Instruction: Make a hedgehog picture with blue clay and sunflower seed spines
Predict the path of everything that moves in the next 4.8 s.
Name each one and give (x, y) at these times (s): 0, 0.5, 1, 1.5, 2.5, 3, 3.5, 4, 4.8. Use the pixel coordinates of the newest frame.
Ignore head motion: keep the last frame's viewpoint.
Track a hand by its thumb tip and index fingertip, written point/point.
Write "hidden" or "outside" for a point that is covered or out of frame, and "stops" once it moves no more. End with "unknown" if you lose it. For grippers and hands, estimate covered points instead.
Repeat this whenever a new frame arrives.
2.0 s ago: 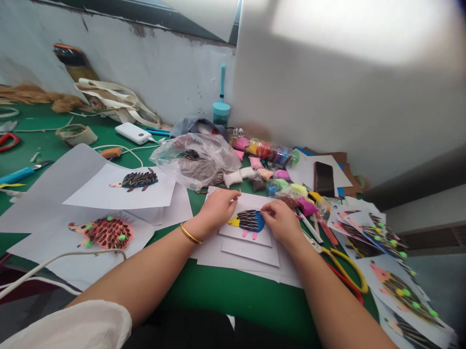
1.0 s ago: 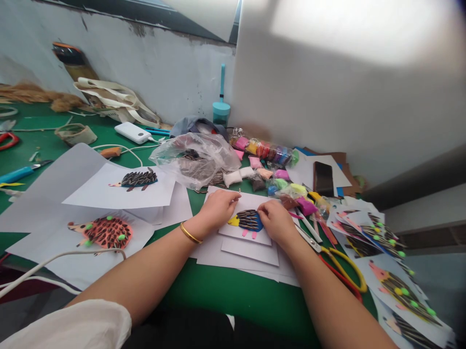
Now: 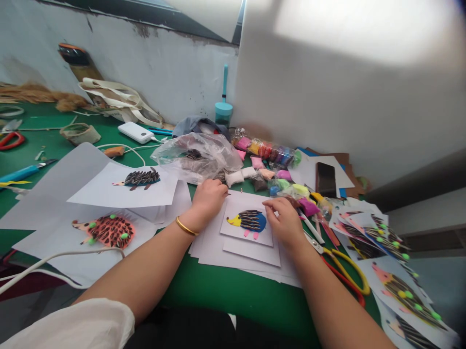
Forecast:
striped sunflower seed: (229, 194) (244, 200) (263, 208) (262, 213) (260, 213) hidden hidden hidden hidden
striped sunflower seed: hidden hidden hidden hidden hidden hidden hidden (233, 194) (262, 212)
left hand: (226, 194)/(226, 196) (245, 202)/(246, 196) (243, 199)/(245, 197) (237, 197)/(241, 195) (238, 198)/(240, 196) (229, 190)/(233, 189) (224, 196)/(223, 197) (229, 194)/(235, 192) (232, 199)/(243, 197)
right hand: (268, 207)/(262, 205) (263, 210)/(257, 204) (269, 209)/(268, 213) (267, 213)/(264, 216) (262, 213)/(262, 215) (263, 213)/(262, 215) (268, 208)/(267, 211) (266, 211)/(265, 213) (266, 213)/(262, 212)

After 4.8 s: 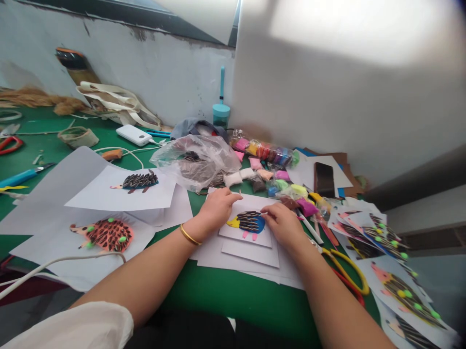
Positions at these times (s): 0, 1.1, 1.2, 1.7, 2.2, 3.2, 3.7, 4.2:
left hand: (230, 201)/(241, 199) (245, 212)/(254, 212) (244, 212)/(253, 211) (251, 209)/(252, 207) (247, 203)/(247, 207) (240, 197)/(241, 200) (221, 184)/(223, 186) (224, 193)/(227, 193)

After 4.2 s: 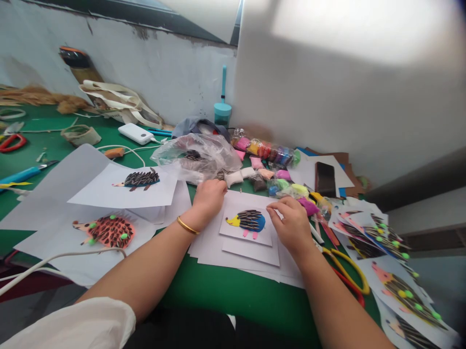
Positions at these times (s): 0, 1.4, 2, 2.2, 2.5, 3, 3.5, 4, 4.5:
striped sunflower seed: (226, 191) (262, 217) (260, 218) (260, 218) hidden hidden hidden hidden hidden
striped sunflower seed: (215, 196) (215, 196) (215, 196) (215, 196) (215, 196) (215, 196) (234, 203) (255, 211) (265, 223)
left hand: (224, 191)/(228, 191) (243, 197)/(242, 200) (241, 195)/(241, 198) (241, 195)/(241, 198) (240, 194)/(240, 198) (224, 180)/(225, 182) (223, 195)/(223, 196) (257, 215)/(255, 207) (240, 196)/(240, 196)
right hand: (270, 208)/(267, 209) (264, 217)/(263, 220) (262, 218)/(262, 221) (262, 217)/(262, 220) (265, 217)/(264, 216) (265, 216)/(262, 216) (268, 210)/(265, 210) (258, 219)/(254, 219) (271, 220)/(269, 225)

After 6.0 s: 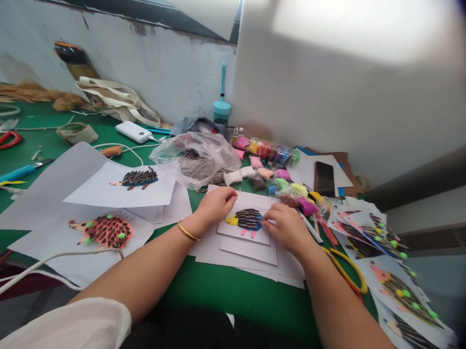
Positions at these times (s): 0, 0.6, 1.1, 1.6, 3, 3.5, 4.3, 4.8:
left hand: (233, 197)/(235, 199) (203, 189)/(205, 190) (203, 192)/(201, 191) (207, 185)/(205, 188) (229, 200)/(238, 194) (229, 200)/(237, 195) (230, 200)/(237, 195) (226, 198)/(232, 195)
right hand: (264, 221)/(263, 223) (267, 212)/(267, 217) (267, 213)/(265, 217) (274, 215)/(267, 211) (263, 221)/(262, 224) (261, 221)/(261, 225) stops

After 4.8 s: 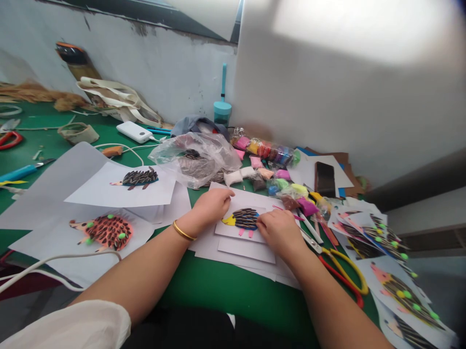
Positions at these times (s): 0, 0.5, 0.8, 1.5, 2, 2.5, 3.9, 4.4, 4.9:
striped sunflower seed: hidden hidden hidden (259, 215) (260, 225) (258, 224) hidden hidden hidden
left hand: (226, 199)/(232, 195) (198, 190)/(202, 190) (219, 190)/(225, 182) (246, 203)/(249, 188) (229, 198)/(235, 192) (230, 199)/(235, 193) (230, 198)/(235, 194) (229, 199)/(236, 192) (222, 193)/(223, 190)
right hand: (259, 222)/(260, 225) (272, 215)/(270, 217) (269, 214)/(265, 212) (263, 217)/(262, 220) (264, 224)/(263, 227) (261, 223)/(261, 227) (261, 224)/(262, 228) (274, 217)/(263, 205) (275, 217)/(264, 201)

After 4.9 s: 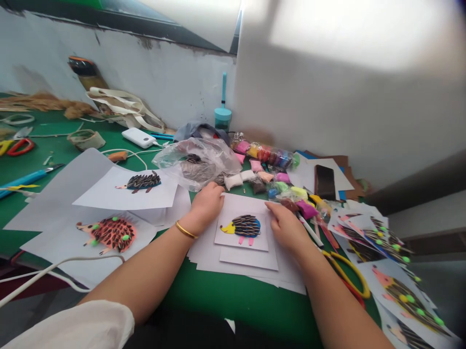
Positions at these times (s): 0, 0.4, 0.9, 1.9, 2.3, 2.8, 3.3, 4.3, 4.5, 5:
striped sunflower seed: hidden hidden hidden (236, 194) (244, 198) (256, 212) (262, 216) (257, 213) stops
left hand: (223, 196)/(224, 193) (228, 189)/(225, 187) (221, 188)/(223, 189) (234, 197)/(234, 198) (242, 202)/(241, 203) (250, 214)/(253, 215) (231, 196)/(237, 194) (229, 203)/(238, 205) stops
right hand: (275, 220)/(264, 204) (274, 221)/(263, 206) (273, 223)/(261, 211) (263, 214)/(262, 217) (263, 212)/(261, 209) (262, 215)/(263, 216) (267, 216)/(262, 215) (262, 214)/(260, 217) (262, 214)/(259, 217) (260, 215)/(255, 216)

